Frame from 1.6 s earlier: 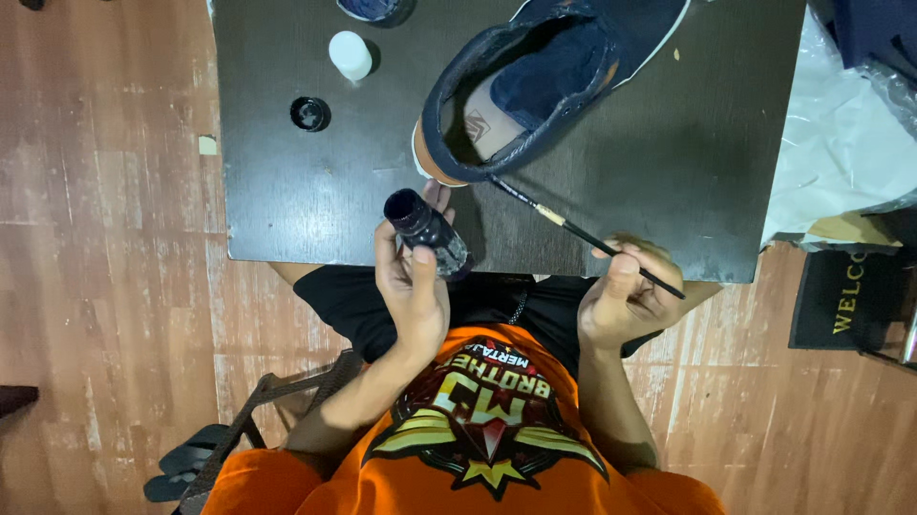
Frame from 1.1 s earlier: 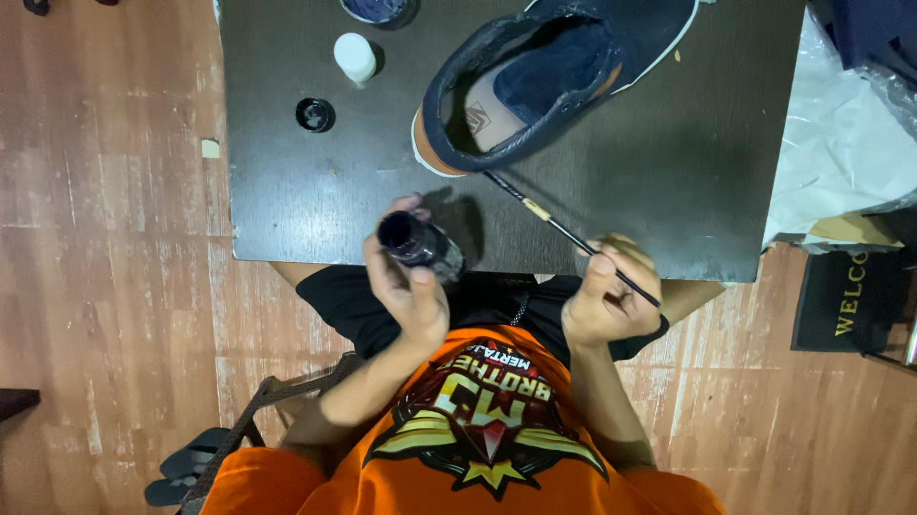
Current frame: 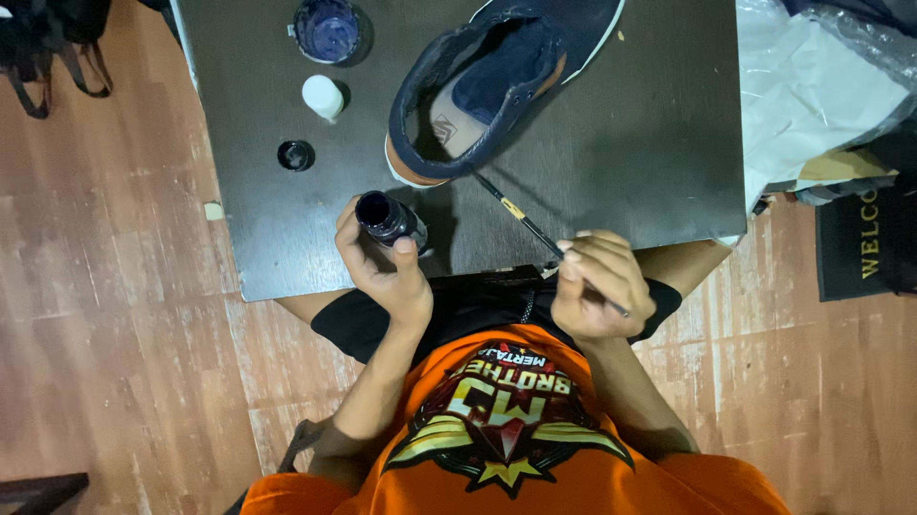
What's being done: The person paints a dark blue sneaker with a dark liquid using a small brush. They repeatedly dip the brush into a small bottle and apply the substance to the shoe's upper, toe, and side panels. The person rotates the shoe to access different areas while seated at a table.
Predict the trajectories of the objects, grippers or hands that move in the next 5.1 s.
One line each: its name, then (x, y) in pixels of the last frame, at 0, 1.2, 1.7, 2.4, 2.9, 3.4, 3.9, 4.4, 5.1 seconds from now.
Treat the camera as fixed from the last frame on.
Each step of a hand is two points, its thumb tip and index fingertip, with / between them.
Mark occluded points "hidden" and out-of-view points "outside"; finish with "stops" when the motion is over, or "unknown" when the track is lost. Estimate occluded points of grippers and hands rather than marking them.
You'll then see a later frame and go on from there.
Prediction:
small dark dye bottle: (393, 223) (365, 185) (346, 213) (345, 202) (343, 201) (344, 200) (342, 203) stops
thin black paintbrush: (549, 243) (548, 174) (564, 184) (550, 215) (513, 240) (503, 239) (486, 243) (485, 243) (521, 253)
left hand: (408, 241)/(370, 214) (372, 187)/(372, 183) (371, 228)/(317, 198) (363, 219)/(321, 195) (362, 216)/(320, 194) (364, 214)/(321, 193) (361, 215)/(321, 194) stops
right hand: (568, 253)/(573, 257) (588, 157)/(582, 151) (620, 179)/(619, 165) (589, 222)/(598, 219) (540, 275)/(547, 276) (522, 298)/(521, 274) (513, 289)/(509, 281) (516, 275)/(508, 284) (559, 320)/(536, 298)

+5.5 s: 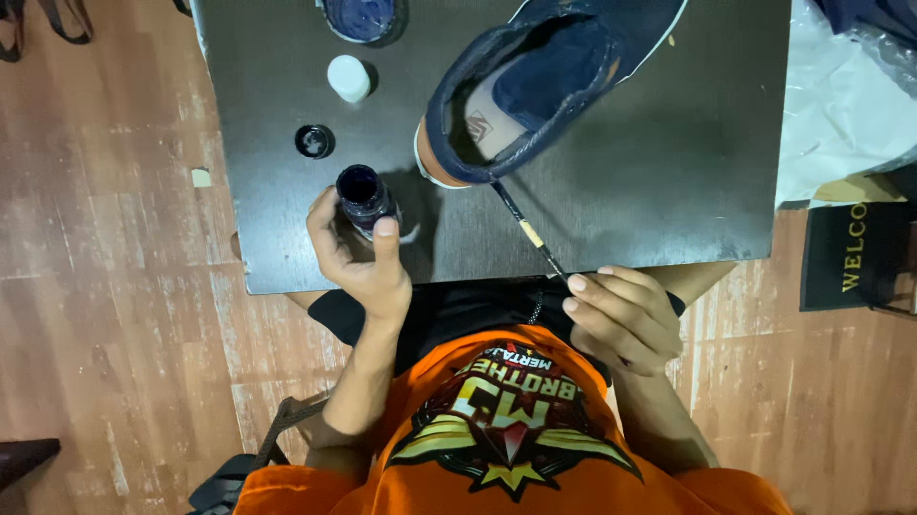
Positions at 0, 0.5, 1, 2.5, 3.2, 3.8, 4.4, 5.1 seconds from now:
dark blue sneaker: (547, 80) (547, 80) (547, 80) (547, 80) (547, 80) (547, 80) (559, 75) (563, 60)
small dark dye bottle: (367, 202) (371, 199) (369, 196) (371, 191) (367, 198) (369, 203) (431, 229) (478, 269)
thin black paintbrush: (556, 266) (565, 266) (568, 268) (587, 249) (578, 260) (569, 262) (771, 157) (730, 82)
left hand: (389, 220)/(342, 192) (385, 217)/(346, 192) (384, 214)/(344, 189) (386, 208)/(342, 185) (386, 216)/(340, 189) (388, 219)/(345, 189) (432, 252)/(417, 208) (497, 286)/(459, 235)
right hand: (579, 309)/(567, 307) (582, 323)/(578, 308) (581, 331)/(581, 312) (608, 285)/(605, 291) (582, 295)/(588, 290) (590, 312)/(592, 297) (773, 191)/(805, 168) (792, 105)/(819, 79)

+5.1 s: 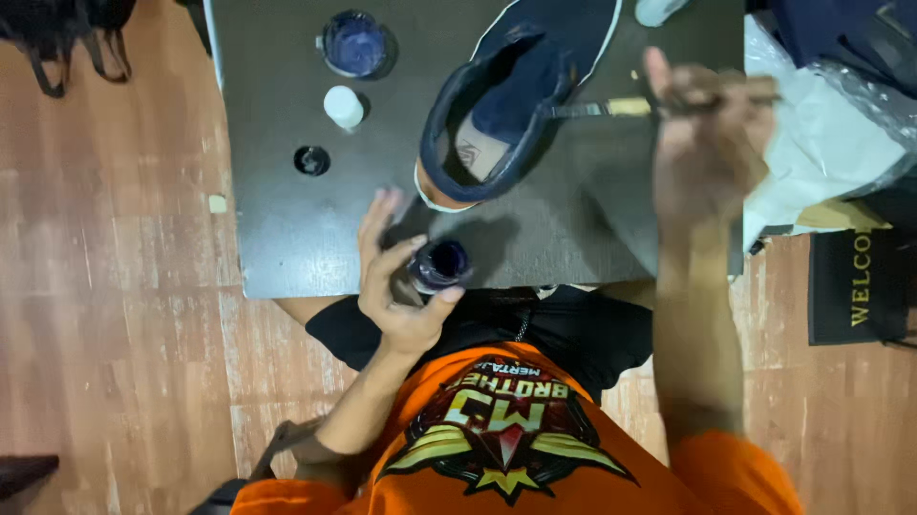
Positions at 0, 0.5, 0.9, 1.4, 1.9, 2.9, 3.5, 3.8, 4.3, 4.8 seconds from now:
small dark dye bottle: (437, 267) (398, 201) (393, 183) (388, 228) (428, 236) (444, 252) (440, 249) (443, 248) (506, 263) (510, 261)
thin black paintbrush: (662, 104) (625, 296) (613, 281) (654, 190) (596, 227) (588, 254) (614, 238) (592, 257) (635, 212) (629, 222)
left hand: (453, 283)/(420, 237) (412, 204)/(405, 200) (367, 185)/(415, 194) (418, 250)/(356, 213) (447, 261)/(409, 224) (468, 276)/(430, 235) (464, 275)/(426, 234) (469, 273)/(428, 232) (524, 292)/(486, 245) (528, 288)/(488, 245)
right hand: (716, 124)/(736, 101) (716, 359)/(689, 354) (695, 316)/(676, 315) (716, 194)/(721, 189) (620, 249)/(631, 257) (609, 276)/(610, 278) (634, 261)/(640, 263) (624, 291)/(618, 279) (658, 233)/(656, 237) (649, 223)/(646, 232)

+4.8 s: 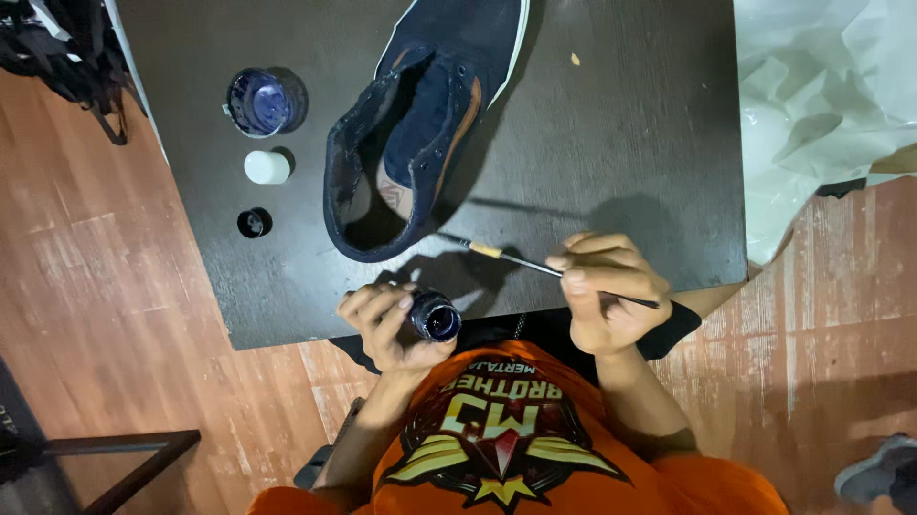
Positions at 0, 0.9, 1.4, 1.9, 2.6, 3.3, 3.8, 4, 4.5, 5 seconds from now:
dark blue sneaker: (424, 122) (424, 122) (424, 122) (424, 122) (424, 122) (416, 115) (439, 137) (448, 136) (455, 130) (436, 110)
small dark dye bottle: (431, 315) (429, 318) (398, 327) (286, 305) (262, 294) (324, 307) (427, 355) (451, 343) (520, 345) (514, 309)
thin black paintbrush: (546, 269) (551, 247) (566, 261) (473, 374) (449, 272) (535, 237) (588, 262) (607, 300) (683, 315) (691, 283)
left hand: (452, 342)/(407, 300) (446, 350)/(410, 300) (414, 345)/(381, 310) (285, 314)/(278, 316) (275, 291)/(250, 303) (313, 332)/(321, 278) (423, 378)/(425, 330) (448, 370)/(456, 318) (512, 373)/(520, 318) (502, 337)/(513, 283)
right hand: (568, 269)/(567, 277) (575, 263)/(580, 268) (625, 279)/(618, 267) (554, 493)/(524, 429) (489, 265)/(499, 254) (579, 244)/(586, 234) (637, 283)/(659, 269) (650, 337)/(679, 325) (762, 354)/(777, 349) (768, 323)/(786, 309)

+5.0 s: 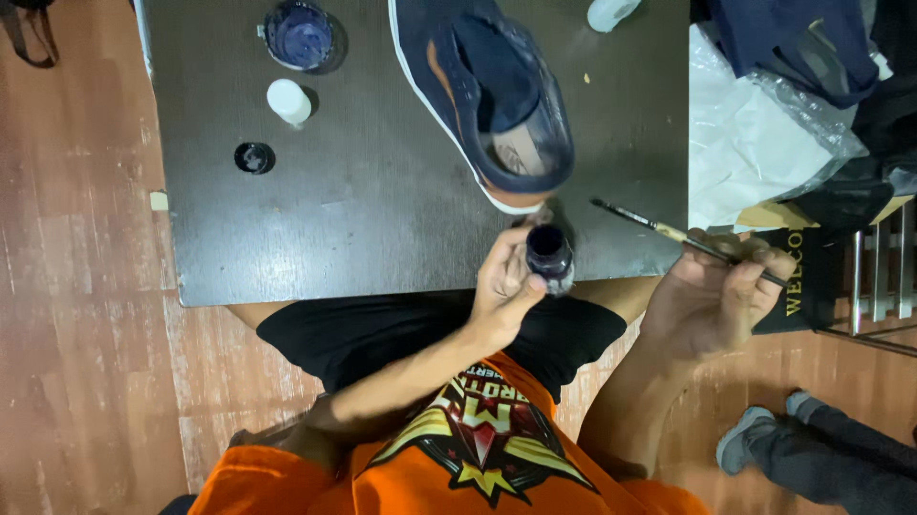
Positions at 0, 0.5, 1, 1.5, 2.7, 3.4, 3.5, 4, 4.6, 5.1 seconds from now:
dark blue sneaker: (480, 86) (471, 69) stops
small dark dye bottle: (550, 259) (434, 232) (397, 222) (401, 225) (410, 221) (416, 216) stops
thin black paintbrush: (691, 243) (615, 233) (524, 245) (517, 239) (511, 243) (574, 243) (573, 245) (578, 244) (618, 259) (596, 219)
left hand: (543, 280)/(545, 239) (438, 260)/(422, 215) (413, 246)/(382, 202) (416, 248)/(390, 205) (428, 240)/(397, 202) (434, 236)/(401, 199) (436, 234)/(400, 197) (441, 233)/(403, 196) (439, 233)/(402, 196) (433, 237)/(401, 201)
right hand: (751, 268)/(761, 257) (632, 245)/(635, 246) (531, 259)/(517, 264) (541, 272)/(512, 277) (535, 244)/(497, 265) (588, 253)/(567, 274) (586, 256)/(574, 276) (612, 300)/(588, 274) (627, 276)/(618, 287) (644, 191)/(600, 231)

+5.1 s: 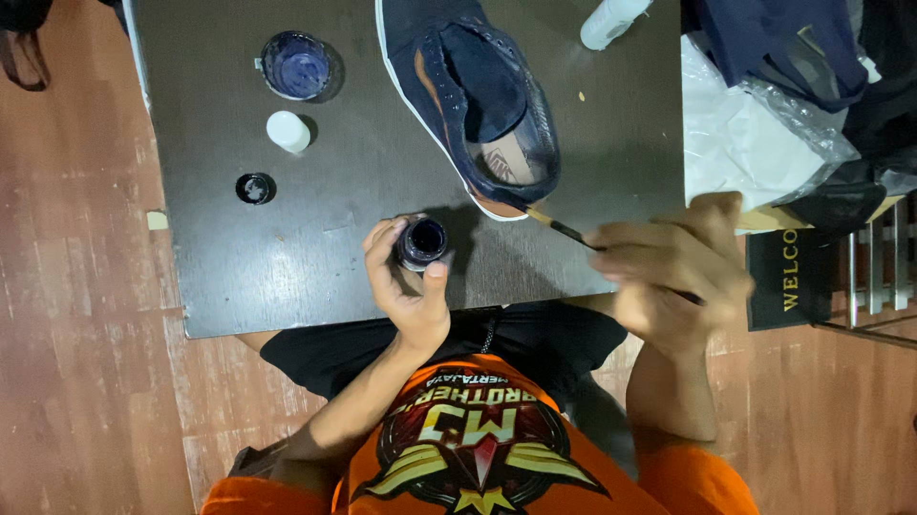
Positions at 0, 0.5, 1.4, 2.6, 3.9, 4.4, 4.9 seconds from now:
small dark dye bottle: (421, 245) (422, 245) (423, 245) (409, 211) (421, 231) stops
thin black paintbrush: (599, 250) (661, 244) (614, 257) (575, 215) (592, 245) (610, 275) (638, 281)
left hand: (438, 267)/(405, 231) (438, 270)/(404, 231) (437, 267)/(405, 230) (427, 221)/(407, 193) (438, 245)/(404, 210) stops
right hand: (644, 224)/(603, 263) (669, 262)/(691, 279) (627, 251)/(624, 243) (626, 206)/(624, 197) (624, 271)/(617, 273) (654, 284)/(613, 294) (672, 308)/(636, 308)

